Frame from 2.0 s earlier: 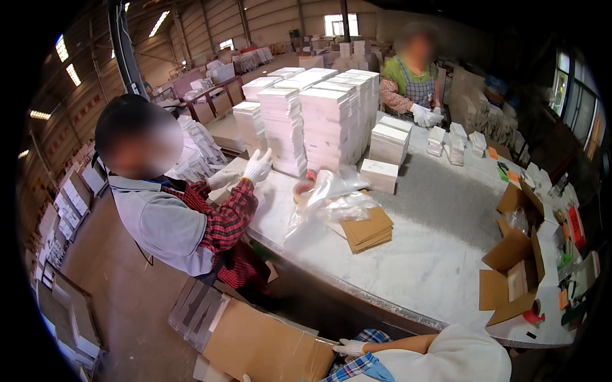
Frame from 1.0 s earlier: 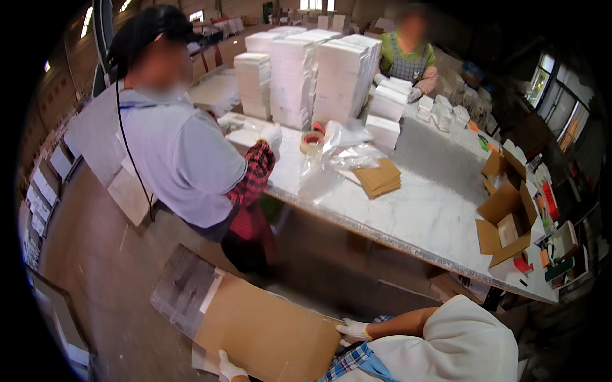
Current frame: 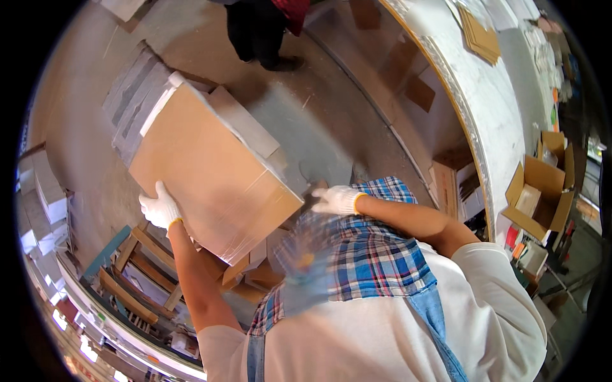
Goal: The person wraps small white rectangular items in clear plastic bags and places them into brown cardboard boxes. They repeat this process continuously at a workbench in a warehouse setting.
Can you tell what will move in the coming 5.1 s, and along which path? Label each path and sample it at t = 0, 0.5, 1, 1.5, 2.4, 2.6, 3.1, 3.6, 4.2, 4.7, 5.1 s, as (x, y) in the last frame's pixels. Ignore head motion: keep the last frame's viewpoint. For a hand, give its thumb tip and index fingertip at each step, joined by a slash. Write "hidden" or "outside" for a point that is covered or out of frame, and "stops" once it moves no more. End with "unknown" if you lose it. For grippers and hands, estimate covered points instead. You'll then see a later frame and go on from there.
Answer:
large flattened brown cardboard: (212, 172) (252, 75) stops
pile of clear plastic bags: (483, 11) (483, 11) (483, 11) (483, 11) (483, 11) (483, 11) (483, 11) outside outside outside outside
left hand: (160, 184)/(144, 194) (350, 259)/(348, 253) (455, 212)/(451, 202) (492, 43)/(481, 31) outside outside outside outside (491, 1)/(487, 5) outside outside
right hand: (313, 208)/(316, 194) (429, 217)/(426, 204) (472, 241)/(466, 226) (490, 192)/(486, 181) (500, 164)/(495, 163) (496, 176)/(491, 176) (478, 170)/(475, 169) (517, 83)/(508, 80) (492, 6)/(477, 2) (500, 16)/(491, 13) (484, 26)/(479, 22)

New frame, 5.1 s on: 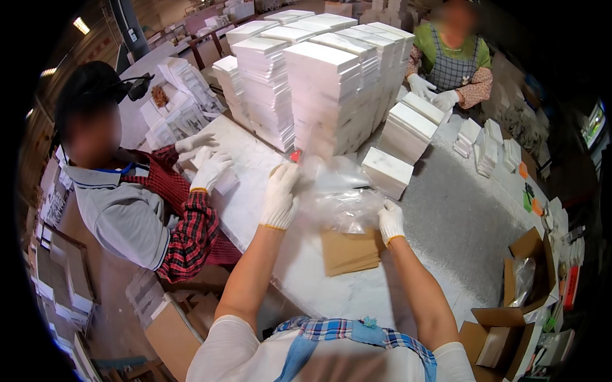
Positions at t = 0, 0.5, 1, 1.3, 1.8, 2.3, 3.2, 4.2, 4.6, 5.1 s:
long clear plastic sheet: (308, 177) (287, 145) (290, 69) (299, 70) (376, 152) (380, 271) (390, 285) (390, 331) (380, 330) (386, 320)
left hand: (294, 166)/(296, 170) (261, 97)/(265, 98) (254, 12)/(261, 9) outside (437, 204)/(431, 200) (418, 318)/(413, 312) (376, 216)/(373, 215) (426, 284)/(436, 280) (422, 285)/(420, 283) (414, 282)/(415, 280)
right hand: (378, 206)/(377, 201) (386, 212)/(386, 211) (400, 208)/(398, 212) (410, 202)/(410, 203) (466, 178)/(425, 169) (396, 275)/(394, 265) (411, 305)/(409, 299) (364, 373)/(363, 370) (365, 368)/(364, 365) (366, 353)/(369, 353)

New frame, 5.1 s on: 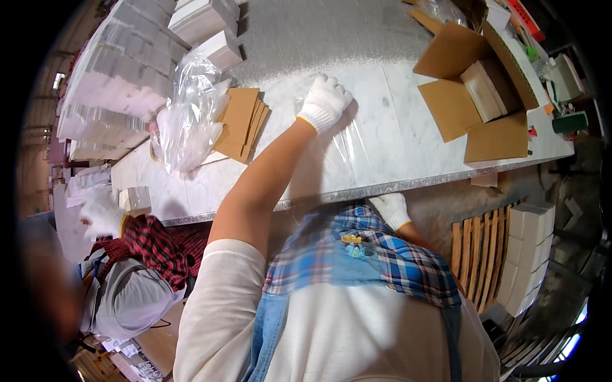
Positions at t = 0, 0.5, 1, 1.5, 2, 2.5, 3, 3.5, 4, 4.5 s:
long clear plastic sheet: (344, 153) (347, 149) (335, 128) (341, 127) (339, 120) (338, 117) (334, 112) (330, 108) (335, 111) (337, 115)
left hand: (333, 100)/(333, 98) (354, 99)/(356, 98) (347, 59)/(337, 47) (325, 90)/(327, 88) (310, 79)/(305, 84) (304, 76)/(296, 81) (348, 110)/(347, 92) (357, 124)/(350, 96) (363, 114)/(352, 85) (304, 73)/(288, 58)
right hand: (368, 198)/(373, 195) (399, 192)/(400, 181) (351, 92)/(352, 89) (354, 70)/(350, 71) (348, 65)/(349, 65) stops

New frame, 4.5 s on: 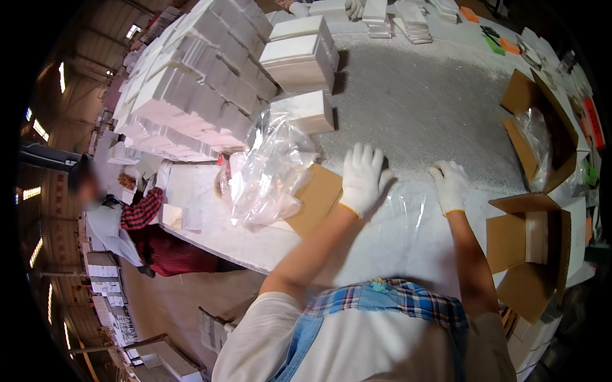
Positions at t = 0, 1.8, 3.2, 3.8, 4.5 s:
long clear plastic sheet: (406, 218) (400, 212) (399, 232) (402, 239) (399, 246)
white marble tile: (299, 105) (353, 107) (411, 216) stops
left hand: (390, 174)/(379, 151) (352, 130)/(352, 98) (408, 234)/(410, 204) (391, 199)/(391, 179) (374, 229)/(382, 226)
right hand: (434, 169)/(437, 167) (433, 167)/(434, 167) (429, 168)/(432, 166) (432, 213)/(431, 210) (426, 236)/(425, 225)

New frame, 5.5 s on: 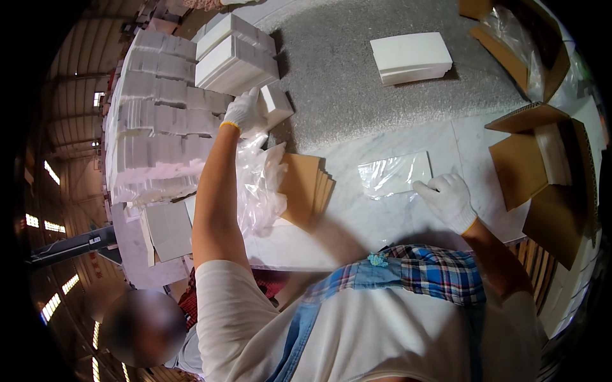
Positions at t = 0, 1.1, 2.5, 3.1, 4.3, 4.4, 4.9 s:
long clear plastic sheet: (397, 196) (402, 220) (407, 245) (393, 116) (401, 166) stops
white marble tile with gray vein: (254, 105) (418, 184) (403, 239) stops
left hand: (264, 122)/(255, 89) (406, 182)/(398, 146) (399, 218)/(396, 198) (374, 141)/(371, 142) (374, 160)/(371, 161) (374, 158)/(369, 159) (362, 137)/(350, 148)
right hand: (428, 191)/(419, 187) (436, 224)/(442, 205) (418, 274)/(412, 271) (410, 53)/(397, 46) (413, 141)/(418, 135) (410, 136)/(416, 129) (391, 122)/(410, 116)

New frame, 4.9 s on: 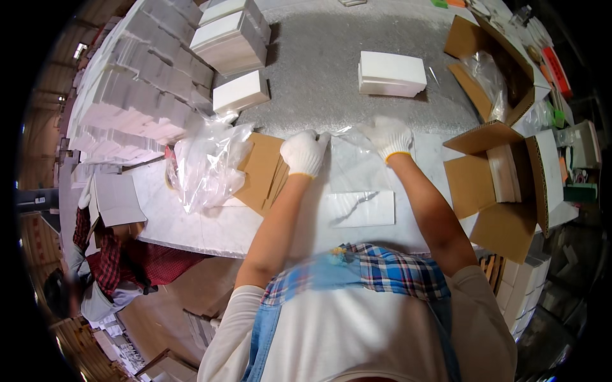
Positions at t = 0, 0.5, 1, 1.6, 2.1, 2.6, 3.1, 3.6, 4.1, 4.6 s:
long clear plastic sheet: (360, 167) (359, 165) (358, 166) (357, 144) (352, 157) (358, 152) (368, 139) (367, 236) (363, 231) (366, 223)
white marble tile: (236, 89) (236, 91) (239, 89) (328, 173) (368, 205) (363, 207) stops
left hand: (328, 135)/(314, 143) (270, 94)/(259, 78) (244, 103)/(241, 79) (325, 194)/(322, 159) (369, 210)/(367, 195) (370, 192)/(350, 152) (347, 112)/(348, 107) (357, 274)/(362, 267) (350, 267)/(354, 262) (292, 131)/(283, 123)
right hand: (358, 127)/(376, 127) (363, 123)/(376, 124) (361, 129)/(378, 133) (357, 123)/(374, 124) (355, 123)/(372, 123) (359, 124)/(374, 125) (375, 113)/(379, 110) (398, 241)/(393, 227) (389, 250)/(375, 248) (378, 250)/(382, 245)

